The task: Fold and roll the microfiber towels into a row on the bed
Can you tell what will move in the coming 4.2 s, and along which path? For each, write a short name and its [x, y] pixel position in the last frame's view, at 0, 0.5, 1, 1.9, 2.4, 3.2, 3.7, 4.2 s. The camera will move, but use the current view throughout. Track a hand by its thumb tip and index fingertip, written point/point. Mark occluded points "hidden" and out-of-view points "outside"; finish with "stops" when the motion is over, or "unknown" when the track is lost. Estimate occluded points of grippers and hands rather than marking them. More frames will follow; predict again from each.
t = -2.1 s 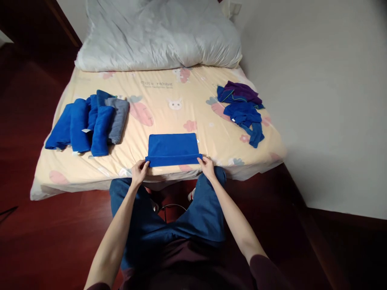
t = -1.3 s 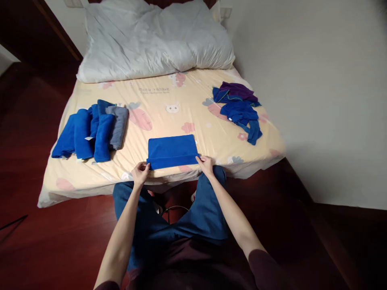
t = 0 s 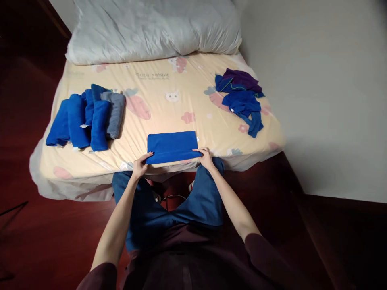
left hand: [149, 162]/[153, 154] [149, 156]/[148, 154] [149, 156]/[147, 154] [149, 155]/[144, 150] [157, 159]/[160, 146] [150, 163]/[155, 153] [149, 154]/[147, 151] [149, 153]/[145, 147]
right hand: [199, 156]/[193, 150] [197, 151]/[201, 155] [197, 150]/[198, 153] [197, 150]/[201, 144] [192, 154]/[187, 145] [199, 156]/[192, 147] [197, 149]/[199, 152] [197, 148]/[197, 148]

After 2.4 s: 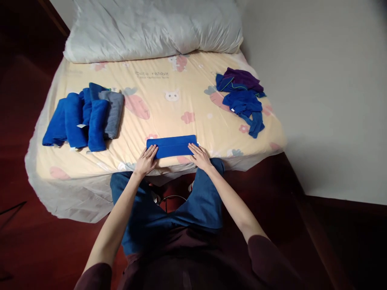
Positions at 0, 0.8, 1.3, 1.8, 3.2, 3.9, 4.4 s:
royal blue microfiber towel: [172, 147] [173, 152] [172, 152] [172, 151] [173, 149] [148, 125] [98, 107]
left hand: [156, 159]/[159, 147] [149, 164]/[154, 154] [147, 155]/[146, 151] [147, 153]/[144, 148] [156, 147]/[154, 152] [141, 115]/[137, 116] [95, 103]/[82, 99]
right hand: [191, 155]/[186, 145] [198, 157]/[191, 148] [197, 149]/[199, 153] [196, 148]/[197, 149] [189, 153]/[183, 144] [159, 147]/[159, 137] [97, 131]/[107, 125]

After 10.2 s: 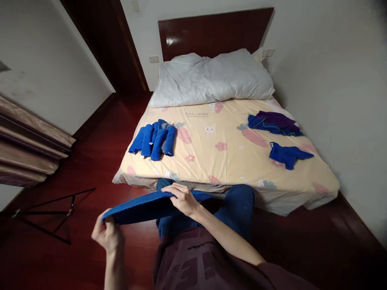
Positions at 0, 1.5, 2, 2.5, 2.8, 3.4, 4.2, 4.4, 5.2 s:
long faded blue microfiber towel: [147, 207] [139, 203] [117, 204] [181, 164] [207, 164] [218, 183] [221, 134] [218, 146] [220, 153]
right hand: [172, 196]/[159, 195] [179, 206]/[176, 202] [210, 203]/[202, 198] [292, 163]/[279, 157] [316, 174]/[308, 172] [314, 158]/[313, 158] [284, 145]/[279, 143] [276, 164]/[270, 163] [272, 174]/[265, 172]

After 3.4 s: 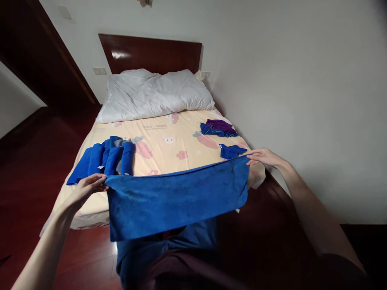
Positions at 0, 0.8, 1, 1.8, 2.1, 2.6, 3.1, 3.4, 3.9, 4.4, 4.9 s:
long faded blue microfiber towel: [178, 199] [177, 147] [178, 158] [181, 165] stops
left hand: [108, 177]/[107, 178] [128, 156]/[128, 156] [136, 175]/[138, 174] [139, 190]/[142, 188] [155, 178]/[156, 172] [179, 169]/[179, 162] [154, 170]/[150, 162] [157, 167]/[152, 161] [176, 157]/[175, 152] [150, 157]/[146, 153] [153, 167]/[150, 160]
right hand: [244, 157]/[244, 156] [227, 148]/[224, 147] [226, 164]/[223, 164] [225, 173]/[220, 173] [213, 167]/[211, 162] [180, 168]/[177, 162] [212, 161]/[214, 156] [208, 159]/[209, 153] [177, 157]/[175, 152] [207, 151]/[208, 146] [217, 160]/[217, 155]

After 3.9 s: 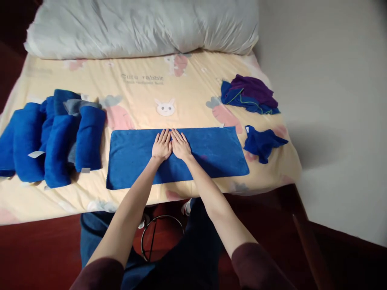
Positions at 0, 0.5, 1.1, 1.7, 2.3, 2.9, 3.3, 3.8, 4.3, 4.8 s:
left hand: [172, 142]/[171, 131] [129, 136]/[123, 127] [131, 158]/[127, 144] [141, 161]/[139, 144] [128, 171]/[122, 155] [122, 226]/[117, 209] [134, 241]/[137, 230] [161, 176]/[166, 174] [183, 130]/[182, 125] [182, 126]/[181, 123]
right hand: [173, 141]/[171, 131] [223, 135]/[225, 126] [236, 153]/[237, 143] [230, 152]/[232, 143] [235, 155]/[239, 145] [216, 186]/[215, 181] [187, 185]/[186, 184] [185, 180]/[182, 177] stops

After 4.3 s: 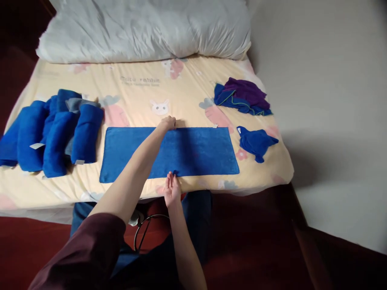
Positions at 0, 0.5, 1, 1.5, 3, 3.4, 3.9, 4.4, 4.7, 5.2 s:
long faded blue microfiber towel: [171, 151] [172, 152] [172, 154] [172, 139] [118, 222] [105, 111] [149, 156] [149, 163] [149, 169] [153, 166]
left hand: [175, 130]/[175, 126] [175, 126]/[174, 123] [173, 115]/[173, 114] outside outside/[13, 150] outside/[4, 90] [119, 184]/[119, 176] [115, 190]/[117, 181] [116, 198]/[115, 186] [127, 137]/[127, 135]
right hand: [174, 176]/[173, 174] [175, 177]/[174, 176] [179, 182]/[176, 183] [282, 159]/[275, 141] [178, 175]/[193, 156] [187, 126]/[197, 116] [173, 182]/[178, 182] [176, 189]/[186, 189] [175, 194]/[183, 192] [174, 141]/[175, 141]

